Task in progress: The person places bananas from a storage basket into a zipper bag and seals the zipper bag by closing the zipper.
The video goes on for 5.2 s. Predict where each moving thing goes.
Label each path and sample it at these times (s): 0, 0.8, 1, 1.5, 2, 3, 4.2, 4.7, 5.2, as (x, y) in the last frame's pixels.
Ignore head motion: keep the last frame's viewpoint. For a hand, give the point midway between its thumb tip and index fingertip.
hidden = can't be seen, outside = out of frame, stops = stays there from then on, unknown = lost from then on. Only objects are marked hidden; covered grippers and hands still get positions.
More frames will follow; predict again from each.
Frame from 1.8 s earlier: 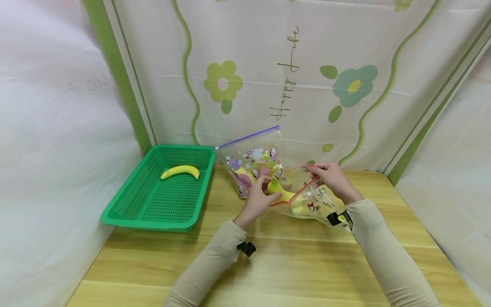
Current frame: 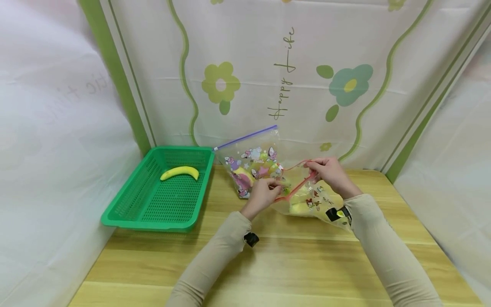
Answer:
all-yellow banana: (180, 171) (180, 171) (180, 171) (180, 171) (180, 171) (181, 170) (180, 172) (184, 176) (189, 181)
left hand: (283, 188) (254, 180) (242, 175) (215, 169) (197, 171) (189, 175) (187, 175) (185, 177) (185, 184)

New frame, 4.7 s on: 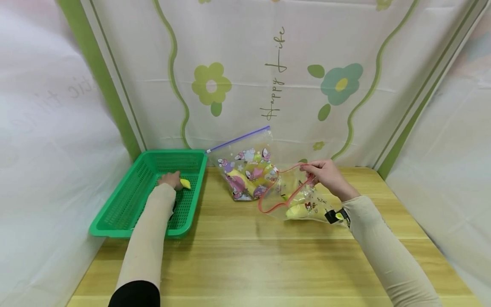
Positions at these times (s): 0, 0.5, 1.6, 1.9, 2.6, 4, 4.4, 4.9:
all-yellow banana: (176, 181) (181, 186) (179, 202) (179, 203) (177, 205) (165, 180) (177, 177) (201, 178)
left hand: (177, 181) (178, 188) (184, 190) (183, 190) (182, 193) (157, 160) (168, 155) (194, 156)

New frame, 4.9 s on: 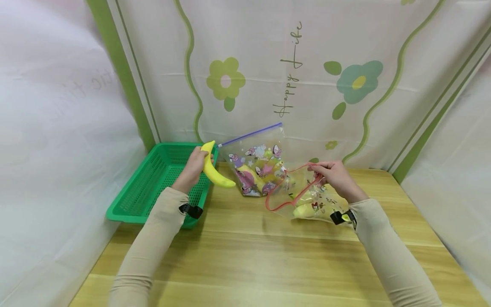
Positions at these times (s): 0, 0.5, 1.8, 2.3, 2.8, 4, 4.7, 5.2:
all-yellow banana: (212, 172) (232, 178) (274, 197) (283, 207) (292, 209) (308, 206) stops
left hand: (205, 150) (227, 156) (271, 181) (278, 191) (286, 194) (299, 193) (288, 198) (298, 194)
right hand: (310, 168) (312, 168) (310, 167) (311, 167) (310, 166) (311, 162) (313, 160) (314, 158)

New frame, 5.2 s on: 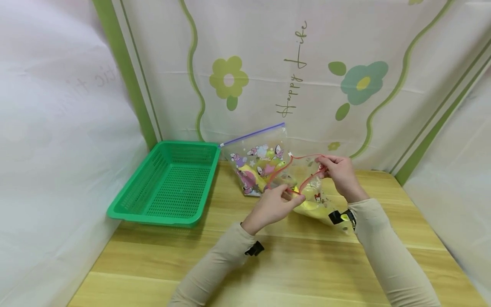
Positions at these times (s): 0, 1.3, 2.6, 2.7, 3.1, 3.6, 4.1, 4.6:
clear Mickey bag with red zipper: (311, 189) (293, 195) (284, 198) (285, 198) (282, 198) (279, 195) (279, 195) (282, 199)
banana with green stem: hidden (306, 197) (302, 216) (302, 215) (300, 218) (298, 218) (298, 219) (300, 226)
all-yellow banana: (311, 207) (284, 214) (258, 211) (259, 211) (255, 211) (250, 206) (251, 206) (253, 209)
banana with green stem: hidden (289, 233) (266, 228) (266, 227) (264, 227) (261, 223) (261, 223) hidden
left hand: (301, 195) (275, 174) (251, 156) (250, 157) (246, 156) (244, 155) (267, 158) (285, 168)
right hand: (317, 159) (316, 151) (322, 172) (323, 172) (324, 172) (322, 166) (318, 164) (316, 166)

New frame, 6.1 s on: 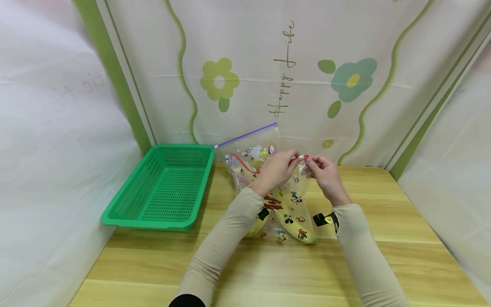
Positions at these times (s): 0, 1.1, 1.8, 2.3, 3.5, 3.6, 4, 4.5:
all-yellow banana: (257, 220) (258, 221) (258, 221) (255, 219) (249, 211) (249, 211) (249, 212) (254, 213)
left hand: (300, 160) (299, 164) (300, 164) (293, 166) (276, 166) (274, 166) (270, 165) (267, 163)
right hand: (307, 161) (311, 159) (310, 160) (314, 159) (319, 158) (319, 158) (321, 157) (326, 157)

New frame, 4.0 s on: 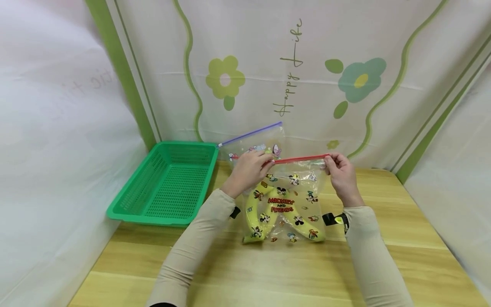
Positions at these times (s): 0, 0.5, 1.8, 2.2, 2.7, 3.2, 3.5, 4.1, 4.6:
clear Mickey bag with red zipper: (283, 200) (288, 201) (293, 201) (296, 201) (304, 201) (317, 196) (326, 187) (338, 170) (337, 168)
banana with green stem: (302, 225) (306, 226) (311, 226) (314, 226) (320, 225) (333, 222) (340, 214) (341, 195) (344, 193)
all-yellow banana: (252, 211) (257, 213) (262, 212) (264, 212) (273, 211) (286, 206) (293, 197) (303, 177) (305, 175)
banana with green stem: (265, 227) (269, 230) (274, 229) (276, 229) (284, 229) (298, 223) (304, 213) (313, 188) (314, 186)
left hand: (275, 164) (271, 162) (254, 161) (249, 163) (258, 169) (275, 164) (286, 156) (302, 142) (298, 137)
right hand: (326, 158) (332, 158) (342, 159) (346, 159) (352, 157) (364, 151) (376, 146) (396, 135) (390, 138)

